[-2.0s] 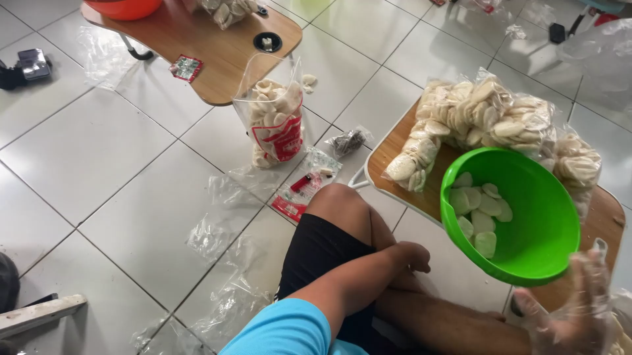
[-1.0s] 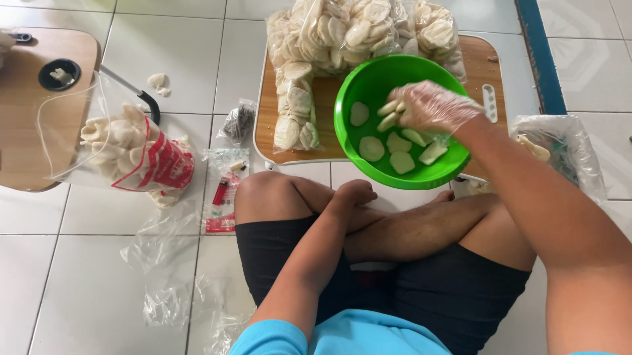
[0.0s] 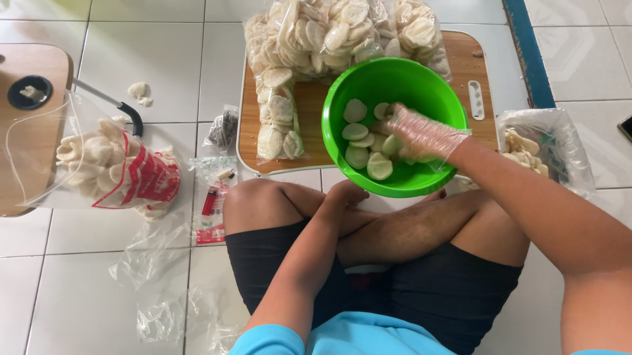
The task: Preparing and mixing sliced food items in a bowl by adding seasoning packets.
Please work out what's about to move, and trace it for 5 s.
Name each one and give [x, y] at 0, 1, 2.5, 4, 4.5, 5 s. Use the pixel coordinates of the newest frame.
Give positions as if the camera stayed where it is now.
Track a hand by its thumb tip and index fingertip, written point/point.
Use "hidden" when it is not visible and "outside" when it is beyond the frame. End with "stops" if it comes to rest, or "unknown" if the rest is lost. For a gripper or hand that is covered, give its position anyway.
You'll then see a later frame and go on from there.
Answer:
bunch of loose white food slices: [372, 141] [378, 136] [381, 142] [385, 132] [378, 139] [377, 135]
right hand: [406, 157]/[384, 124] [390, 123]/[386, 115] [373, 140]/[383, 118] [375, 105]/[396, 111] [394, 158]/[375, 109] [376, 129]/[381, 119]

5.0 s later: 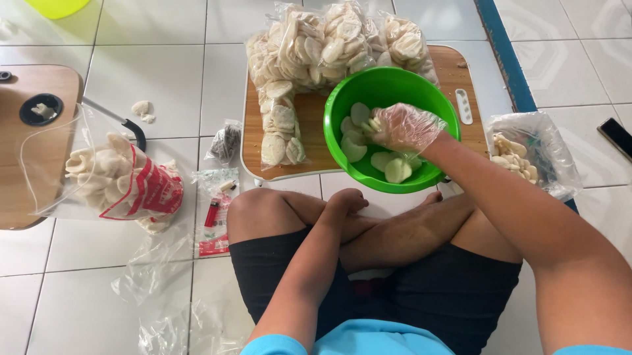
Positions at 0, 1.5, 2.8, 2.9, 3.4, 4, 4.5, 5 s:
right hand: [372, 136]/[376, 127] [383, 170]/[371, 127] [381, 117]/[381, 116] [382, 111]/[376, 105] [360, 143]/[357, 125] [388, 169]/[368, 109] [388, 138]/[371, 119] [356, 159]/[347, 131]

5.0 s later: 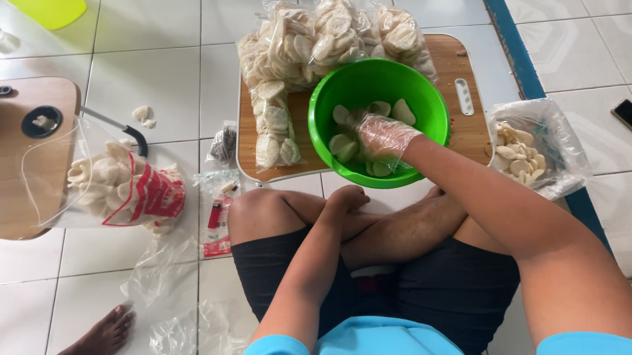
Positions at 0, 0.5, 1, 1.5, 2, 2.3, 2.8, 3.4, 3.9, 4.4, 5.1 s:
green plastic bowl: [378, 122] [378, 122] [378, 122] [378, 122] [378, 122] [378, 122] [378, 122] [378, 122] [378, 122] [378, 122] [392, 124]
bunch of loose white food slices: [363, 138] [358, 140] [367, 128] [375, 140] [378, 138] [368, 138] [361, 138] [365, 134] [366, 130] [365, 148] [365, 148]
right hand: [352, 154]/[343, 126] [358, 130]/[355, 119] [358, 167]/[334, 135] [379, 129]/[345, 116] [399, 137]/[371, 127] [384, 154]/[352, 119] [367, 143]/[367, 133] [356, 91]/[378, 109] [377, 95]/[364, 90] [389, 98]/[373, 86] [438, 108]/[449, 90]

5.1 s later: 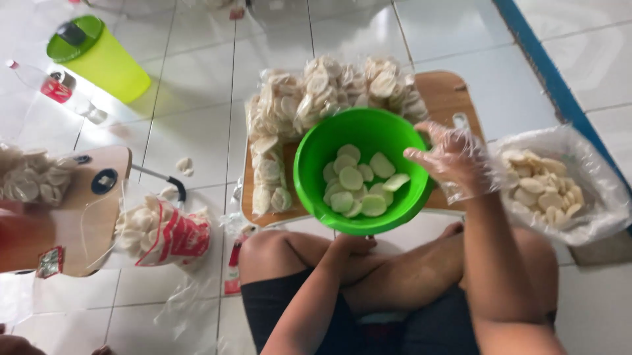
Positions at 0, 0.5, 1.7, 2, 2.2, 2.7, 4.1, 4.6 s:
green plastic bowl: [363, 171] [344, 181] [343, 182] [336, 191] [333, 188] [334, 179] [339, 172] [338, 172]
left hand: [374, 241]/[370, 239] [390, 222]/[384, 221] [356, 232]/[349, 232] [358, 258]/[358, 250] [347, 289]/[345, 283] outside/[255, 337] [263, 344]/[240, 313] [263, 342]/[241, 312]
right hand: [408, 155]/[421, 134] [404, 159]/[407, 141] [404, 163]/[405, 147] [387, 170]/[389, 154] [378, 167]/[383, 152] [380, 161]/[386, 151] [381, 140]/[383, 131] [381, 139]/[382, 129]

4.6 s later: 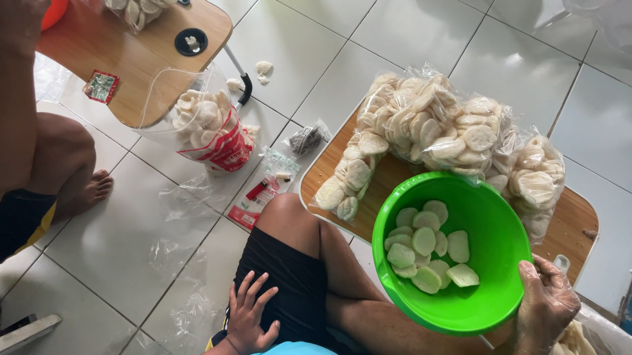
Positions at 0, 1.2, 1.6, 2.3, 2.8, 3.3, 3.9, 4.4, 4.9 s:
green plastic bowl: [451, 252] [439, 296] [355, 342] [357, 351] [360, 341] [357, 340] [359, 342] [359, 341] [359, 346]
bunch of loose white food slices: [428, 248] [428, 248] [428, 248] [350, 320] [349, 322] [365, 325] [349, 332] [353, 325] [342, 316]
left hand: [278, 325]/[277, 289] [320, 326]/[329, 258] [296, 320]/[322, 260] [315, 335]/[339, 289] [318, 317]/[339, 279] [317, 315]/[337, 278] [319, 314]/[336, 279] [320, 312]/[337, 279] [322, 317]/[340, 284]
right hand: [528, 267]/[536, 257] outside/[513, 348] outside [348, 329]/[365, 312] outside/[345, 306] [373, 336]/[370, 332] [360, 340]/[364, 316] [355, 339]/[370, 310] [329, 339]/[342, 308]

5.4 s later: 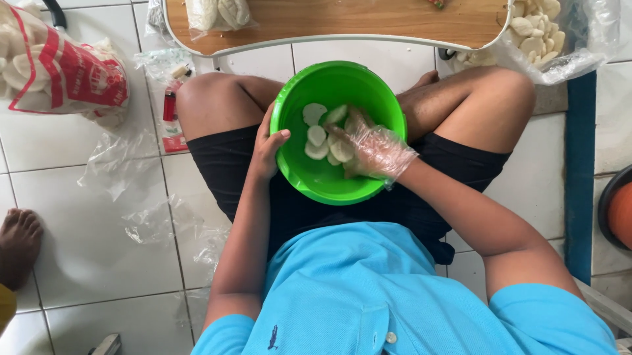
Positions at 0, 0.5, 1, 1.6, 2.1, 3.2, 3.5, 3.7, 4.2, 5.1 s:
bunch of loose white food slices: [329, 136] [314, 134] [338, 143] [332, 132] [317, 139] [341, 139] [336, 139] [343, 133] [313, 135] [323, 133]
left hand: [288, 135]/[283, 97] [287, 134]/[281, 95] [290, 132]/[282, 92] [290, 133]/[286, 92] [291, 124]/[285, 85] [288, 105]/[299, 82] [288, 106]/[299, 80] [288, 106]/[299, 80] [276, 111]/[285, 82] [281, 114]/[281, 80]
right hand: [339, 181]/[321, 118] [311, 143]/[294, 99] [353, 115]/[326, 100] [343, 140]/[329, 114] [294, 178]/[326, 101] [336, 139]/[346, 135] [348, 135]/[333, 127] [352, 113]/[336, 90] [337, 144]/[313, 119] [316, 134]/[315, 112]

